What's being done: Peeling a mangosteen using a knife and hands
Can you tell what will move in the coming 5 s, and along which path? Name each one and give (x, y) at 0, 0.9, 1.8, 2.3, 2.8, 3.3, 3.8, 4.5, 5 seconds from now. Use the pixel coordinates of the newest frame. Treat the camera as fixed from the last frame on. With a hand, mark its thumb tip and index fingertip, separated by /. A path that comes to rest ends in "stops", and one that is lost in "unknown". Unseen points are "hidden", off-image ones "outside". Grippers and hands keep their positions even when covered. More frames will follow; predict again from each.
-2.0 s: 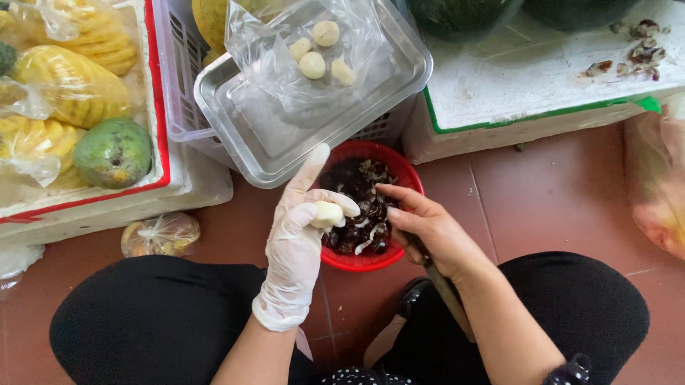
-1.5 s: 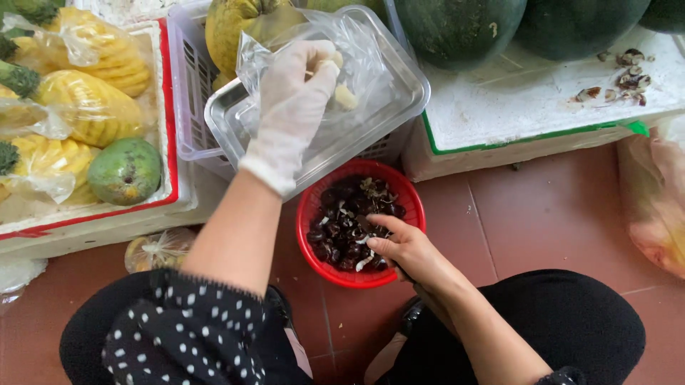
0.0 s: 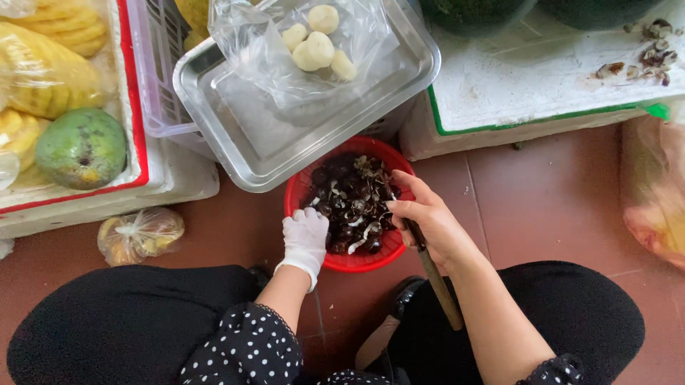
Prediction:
knife with a wooden handle: (425, 257) (456, 282) (409, 277) (409, 274) (409, 266) (440, 297) (412, 274) (412, 278) (413, 269)
dark-skinned round fruit with white flesh: hidden (350, 221) (352, 230) (355, 235) (358, 229) (361, 231) (353, 224) stops
left hand: (313, 218)/(315, 219) (342, 232)/(350, 191) (334, 226)/(343, 215) (340, 231)/(350, 217) (348, 233)/(354, 204) (344, 229)/(357, 204) (331, 216)/(345, 194) (332, 214)/(346, 197) (336, 218)/(350, 203)
right hand: (390, 205)/(394, 172) (442, 239)/(432, 182) (370, 279)/(368, 224) (371, 274)/(369, 228) (374, 264)/(379, 203) (406, 252)/(392, 210) (381, 278)/(377, 217) (373, 287)/(370, 221) (375, 279)/(373, 225)

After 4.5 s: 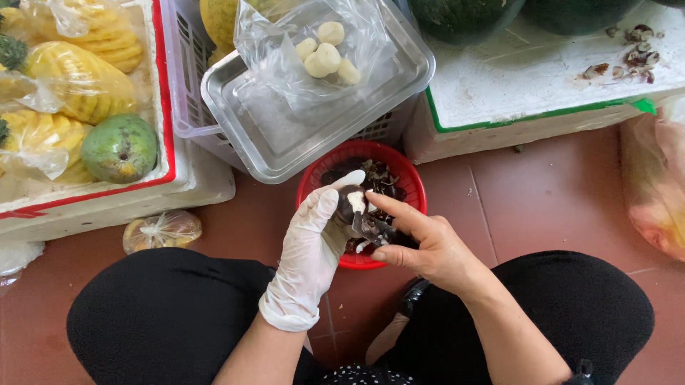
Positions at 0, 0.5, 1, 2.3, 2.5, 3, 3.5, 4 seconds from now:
knife with a wooden handle: (407, 246) (408, 240) (409, 233) (410, 233) (412, 232) (419, 238) (417, 251) (412, 238)
dark-skinned round fruit with white flesh: (352, 202) (355, 204) (356, 206) (361, 198) (361, 199) (360, 207) (354, 218) (355, 205)
left hand: (334, 190)/(347, 177) (337, 194)/(350, 182) (340, 197)/(353, 186) (365, 213)/(358, 177) (365, 214)/(359, 179) (355, 214)/(363, 188) (344, 205)/(364, 197) (338, 186)/(365, 177)
right hand: (371, 255)/(367, 195) (373, 249)/(371, 200) (374, 241)/(372, 202) (381, 243)/(377, 199) (381, 239)/(378, 197) (388, 246)/(381, 204) (386, 263)/(373, 214) (376, 255)/(368, 211)

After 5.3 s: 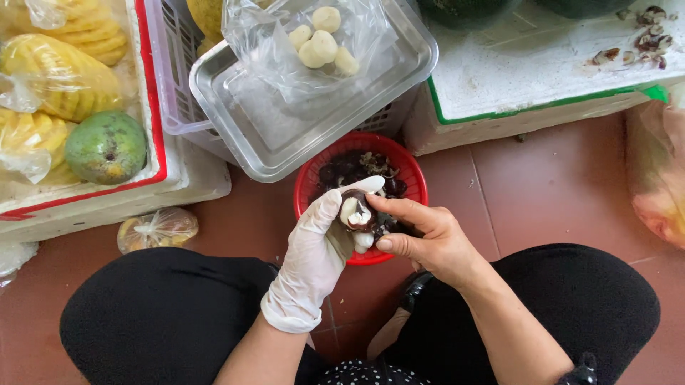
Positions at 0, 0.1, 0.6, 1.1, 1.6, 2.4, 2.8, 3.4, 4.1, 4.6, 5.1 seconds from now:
knife with a wooden handle: (412, 233) (411, 234) (443, 262) (406, 241) (407, 238) (418, 255) (440, 257) (413, 241) (421, 257) (433, 256) (412, 240)
dark-skinned round fruit with white flesh: (356, 210) (357, 211) (346, 201) (351, 198) (352, 203) (352, 206) (348, 206) (354, 215) (355, 220) (351, 202) (357, 203)
left hand: (340, 192)/(361, 189) (339, 191)/(360, 191) (331, 182)/(353, 176) (342, 195)/(347, 168) (344, 198)/(351, 174) (348, 199)/(359, 179) (343, 191)/(350, 180) (347, 197)/(362, 194) (353, 197)/(371, 199) (348, 198)/(355, 178) (349, 199)/(355, 184)
right hand: (376, 244)/(371, 202) (376, 242)/(371, 201) (409, 225)/(394, 174) (378, 249)/(375, 195) (374, 245)/(371, 200) (385, 235)/(381, 202) (404, 215)/(391, 179) (383, 251)/(373, 202) (391, 247)/(378, 211) (404, 226)/(383, 190) (383, 252)/(376, 197)

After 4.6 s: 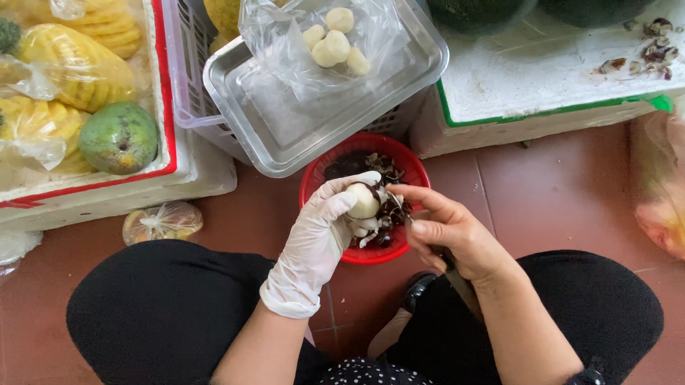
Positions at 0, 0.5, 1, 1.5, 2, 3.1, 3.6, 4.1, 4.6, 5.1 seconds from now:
knife with a wooden handle: (441, 257) (420, 241) (421, 245) (423, 244) (429, 254) (435, 252) (444, 263) (423, 248) (431, 235) (432, 248)
dark-skinned round fruit with white flesh: (362, 201) (367, 202) (368, 206) (370, 213) (370, 220) (375, 216) (380, 223) (370, 203) stops
left hand: (359, 196)/(366, 178) (360, 198)/(365, 183) (363, 200)/(372, 182) (367, 208)/(381, 191) (366, 212)/(385, 196) (383, 226)/(386, 189) (379, 245)/(393, 190) (381, 227)/(372, 178) (383, 230)/(372, 182) (380, 220)/(368, 169)
right hand: (413, 226)/(393, 190) (391, 251)/(385, 197) (399, 256)/(391, 200) (395, 252)/(389, 210) (401, 253)/(388, 206) (409, 253)/(398, 199) (430, 244)/(409, 213) (397, 256)/(397, 192) (395, 235)/(397, 179) (405, 250)/(402, 193)

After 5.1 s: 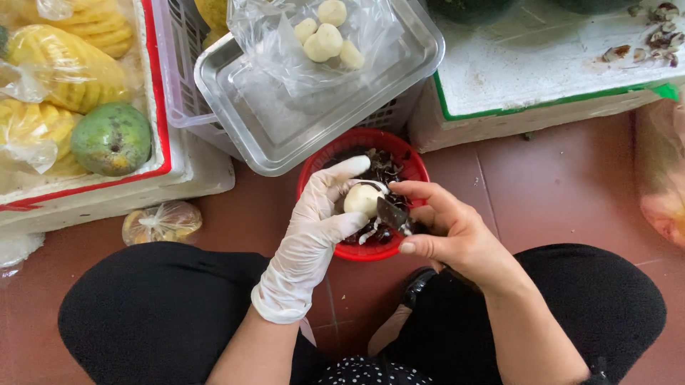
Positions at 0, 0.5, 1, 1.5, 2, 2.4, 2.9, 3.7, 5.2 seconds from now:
knife with a wooden handle: (426, 244) (425, 244) (426, 246) (417, 234) (421, 239) (425, 242) (427, 251) (420, 237) (412, 240)
dark-skinned round fruit with white flesh: (363, 201) (366, 204) (365, 209) (363, 201) (364, 205) (365, 208) (366, 215) (366, 192) (361, 206)
left hand: (372, 217)/(360, 165) (374, 222)/(368, 173) (369, 221)/(371, 175) (357, 202)/(361, 178) (358, 211)/(366, 179) (360, 216)/(368, 178) (358, 221)/(369, 181) (381, 208)/(367, 162) (367, 225)/(355, 180)
right hand: (399, 247)/(395, 188) (402, 253)/(396, 195) (398, 243)/(391, 202) (387, 246)/(385, 196) (393, 250)/(388, 200) (397, 247)/(390, 204) (400, 247)/(390, 204) (391, 237)/(388, 188) (387, 253)/(388, 191)

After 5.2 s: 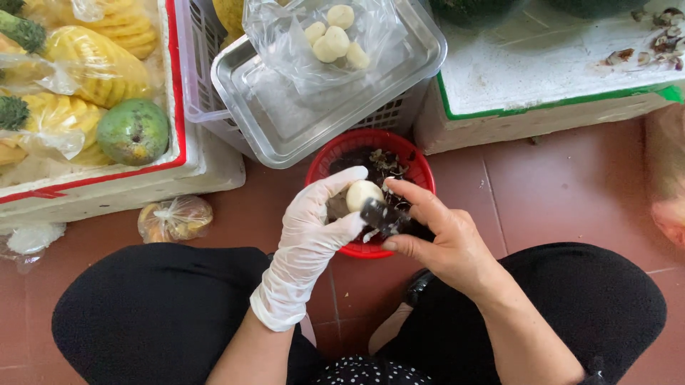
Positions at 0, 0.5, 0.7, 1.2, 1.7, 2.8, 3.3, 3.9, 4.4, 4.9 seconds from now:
knife with a wooden handle: (412, 232) (445, 243) (422, 246) (415, 238) (420, 250) (425, 252) (409, 233) (417, 252) (418, 234) (413, 231)
dark-skinned round fruit with white flesh: (364, 198) (359, 197) (358, 199) (359, 205) (357, 205) (361, 218) (359, 198) (360, 201) stops
left hand: (369, 216)/(359, 174) (367, 219)/(361, 167) (370, 218)/(365, 173) (377, 223)/(369, 176) (374, 219)/(366, 172) (371, 233)/(373, 181) (374, 210)/(360, 172) (373, 217)/(360, 172) (378, 222)/(360, 159) (382, 220)/(370, 173)
right hand: (388, 244)/(390, 184) (413, 222)/(407, 181) (393, 253)/(388, 184) (385, 248)/(377, 194) (393, 256)/(384, 195) (395, 244)/(380, 202) (382, 245)/(382, 189) (388, 234)/(379, 190) (391, 241)/(388, 195) (384, 245)/(380, 193)

